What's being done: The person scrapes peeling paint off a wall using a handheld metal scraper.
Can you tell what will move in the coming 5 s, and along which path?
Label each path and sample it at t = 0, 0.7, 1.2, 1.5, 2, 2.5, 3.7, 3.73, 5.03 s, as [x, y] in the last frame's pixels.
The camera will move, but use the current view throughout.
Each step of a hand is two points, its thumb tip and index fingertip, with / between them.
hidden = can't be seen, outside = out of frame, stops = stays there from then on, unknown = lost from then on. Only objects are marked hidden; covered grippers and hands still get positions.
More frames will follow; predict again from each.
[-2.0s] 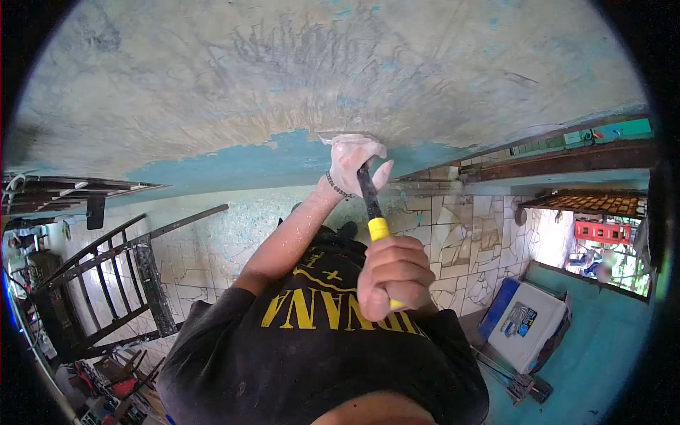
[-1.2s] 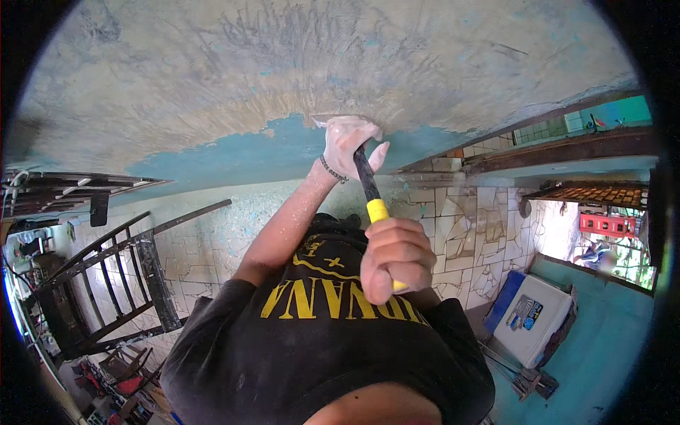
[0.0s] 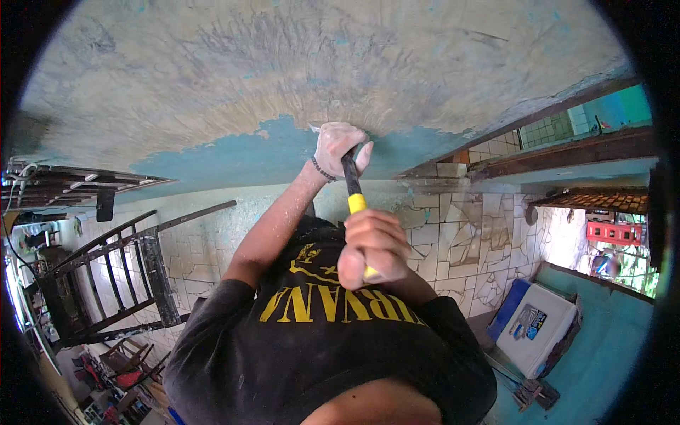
metal scraper with yellow and black handle: [353, 181] [324, 165] [341, 175] [314, 167] [318, 180] [318, 181] [324, 178] [324, 178] [341, 175]
left hand: [366, 145]/[364, 142] [344, 129]/[333, 131] [365, 139]/[357, 137] [339, 140]/[336, 142] [342, 142]/[337, 145] [341, 139]/[337, 141] [343, 133]/[338, 136] [345, 134]/[340, 138] [355, 137]/[347, 141]
right hand: [344, 247]/[360, 250] [307, 244]/[326, 244] [344, 290]/[344, 278] [286, 208]/[293, 205] [290, 271]/[311, 259] [293, 270]/[313, 264] [312, 279]/[331, 266] [314, 280]/[332, 267] [330, 252]/[340, 249]

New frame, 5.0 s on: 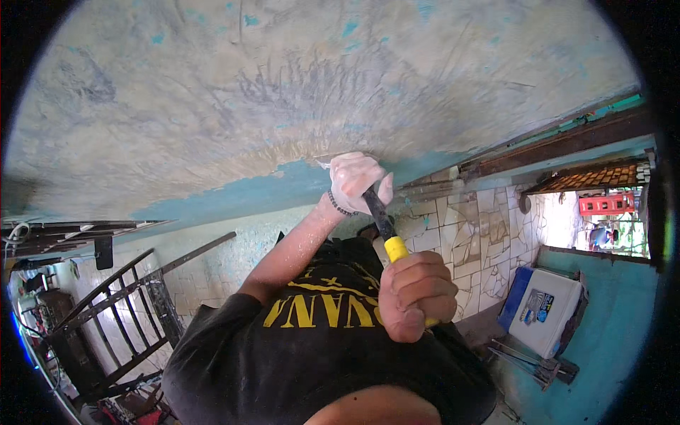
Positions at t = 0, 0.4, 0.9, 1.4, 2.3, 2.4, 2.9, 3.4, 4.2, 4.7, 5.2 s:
metal scraper with yellow and black handle: [382, 221] [363, 219] [337, 210] [347, 230] [354, 231] [348, 235] [354, 228] [343, 219] [351, 230] stops
left hand: [380, 175]/[373, 181] [369, 180]/[362, 183] [352, 179]/[349, 184] [354, 182]/[350, 183] [362, 176]/[359, 178] [358, 176]/[354, 179] [361, 177]/[355, 183] [356, 177]/[352, 181] [362, 178]/[357, 180] [366, 182]/[357, 185] [366, 182]/[357, 185]
right hand: [401, 301]/[403, 295] [379, 286]/[378, 290] [330, 249]/[341, 257] [355, 307]/[366, 304] [364, 324]/[372, 315] [352, 315]/[364, 309] [366, 306]/[375, 300] [345, 280]/[356, 278] [348, 307]/[365, 309] [345, 299]/[356, 291] [350, 311]/[360, 300]

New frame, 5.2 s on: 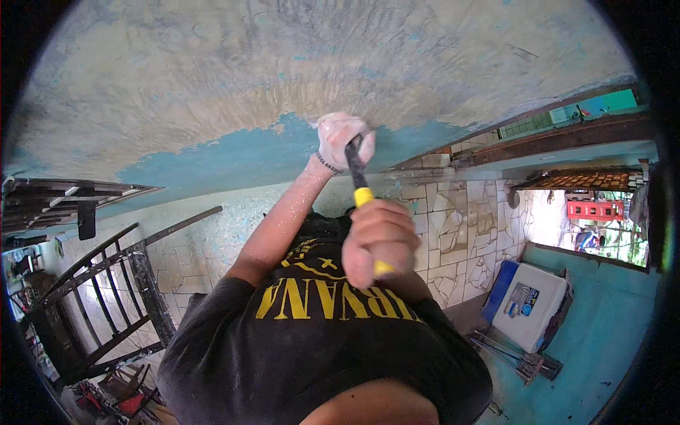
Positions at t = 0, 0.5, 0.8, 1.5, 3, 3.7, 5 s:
metal scraper with yellow and black handle: [358, 174] [361, 179] [345, 167] [358, 168] [313, 160] [323, 169] [318, 173]
left hand: [371, 136]/[362, 138] [365, 130]/[362, 131] [357, 129]/[353, 131] [366, 122]/[356, 124] [334, 130]/[331, 133] [334, 120]/[334, 123] [331, 126]/[326, 125]
right hand: [358, 255]/[369, 244] [354, 263]/[376, 265] [342, 238]/[358, 237] [362, 245]/[366, 241] [289, 198]/[303, 205] [310, 239]/[330, 236] [313, 241]/[330, 249]

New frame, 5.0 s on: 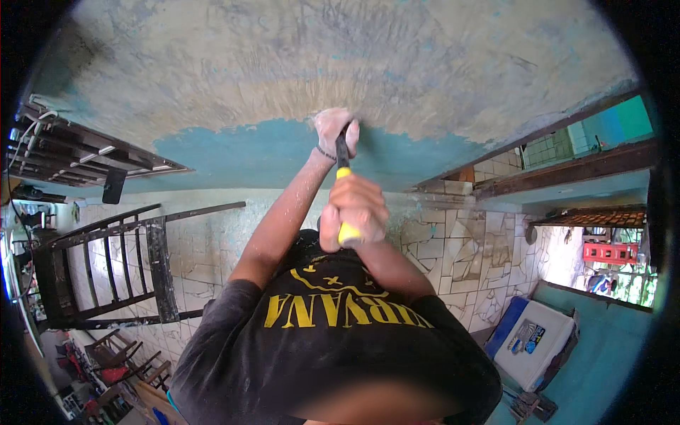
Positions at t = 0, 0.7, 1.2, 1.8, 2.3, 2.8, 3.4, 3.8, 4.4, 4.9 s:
metal scraper with yellow and black handle: [342, 158] [368, 184] [347, 200] [310, 179] [330, 179] [330, 181] [338, 183] [338, 187] [343, 170] [337, 189]
left hand: [359, 126]/[355, 126] [364, 171]/[356, 170] [343, 217]/[347, 212] [329, 167]/[322, 173] [348, 166]/[342, 171] [345, 167]/[345, 169] [347, 167]/[354, 168] [348, 174]/[355, 174] [353, 159]/[360, 156] [347, 175]/[352, 176]
right hand: [330, 206]/[343, 212] [388, 204]/[397, 205] [324, 223]/[331, 218] [307, 183]/[294, 189] [320, 183]/[322, 190] [319, 197]/[322, 212] [326, 207]/[331, 218] [327, 212]/[332, 223] [340, 195]/[345, 206] [325, 216]/[331, 225]

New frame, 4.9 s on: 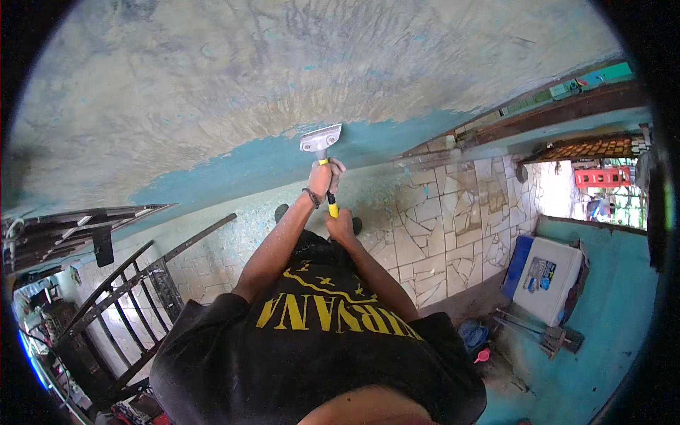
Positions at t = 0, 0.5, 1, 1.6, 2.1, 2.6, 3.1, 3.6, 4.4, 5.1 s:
metal scraper with yellow and black handle: [328, 185] [322, 186] [329, 166] [320, 179] [326, 169] [331, 182] [333, 175] [337, 182] [333, 175] [322, 181]
left hand: [336, 171]/[341, 170] [332, 169]/[338, 170] [338, 152]/[343, 155] [333, 162]/[340, 165] [331, 152]/[340, 160] [334, 159]/[341, 170] [340, 154]/[345, 161] [341, 161]/[344, 170] [337, 159]/[342, 165] [322, 164]/[329, 170]
right hand: [322, 214]/[330, 221] [312, 216]/[318, 227] [311, 195]/[322, 196] [312, 204]/[323, 205] [310, 200]/[321, 202] [321, 212]/[330, 217] [323, 203]/[334, 208] [326, 209]/[336, 213] [327, 198]/[338, 201] [335, 210]/[345, 208]

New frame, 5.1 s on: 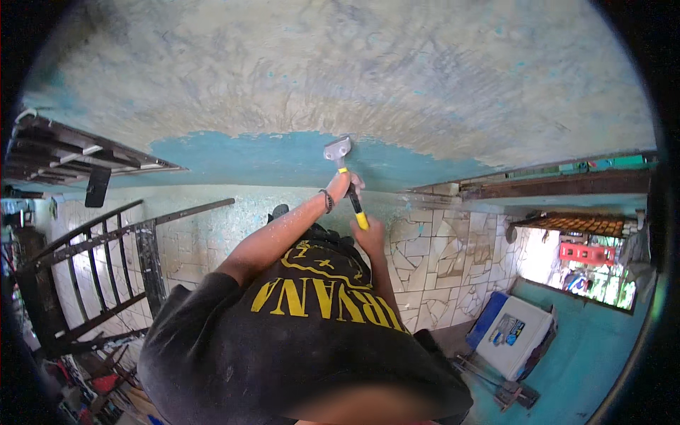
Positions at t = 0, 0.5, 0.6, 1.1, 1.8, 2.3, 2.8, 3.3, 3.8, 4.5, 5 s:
metal scraper with yellow and black handle: [351, 191] [405, 176] [391, 177] [353, 183] [362, 191] [373, 194] [384, 192] [374, 192] [354, 187] [339, 172] [342, 182]
left hand: [357, 175]/[361, 183] [388, 122]/[408, 167] [369, 125]/[393, 174] [381, 156]/[369, 159] [377, 155]/[359, 163] [379, 149]/[369, 154] [391, 155]/[373, 162] [379, 156]/[364, 160] [365, 152]/[353, 159] [355, 154]/[341, 159] [354, 159]/[344, 164]
right hand: [353, 221]/[362, 223] [437, 261]/[441, 249] [421, 285]/[416, 267] [350, 257]/[361, 246] [359, 262]/[372, 260] [372, 266]/[382, 262] [383, 251]/[388, 249] [367, 264]/[381, 264] [345, 251]/[359, 247] [329, 213]/[338, 214] [330, 230]/[341, 231]

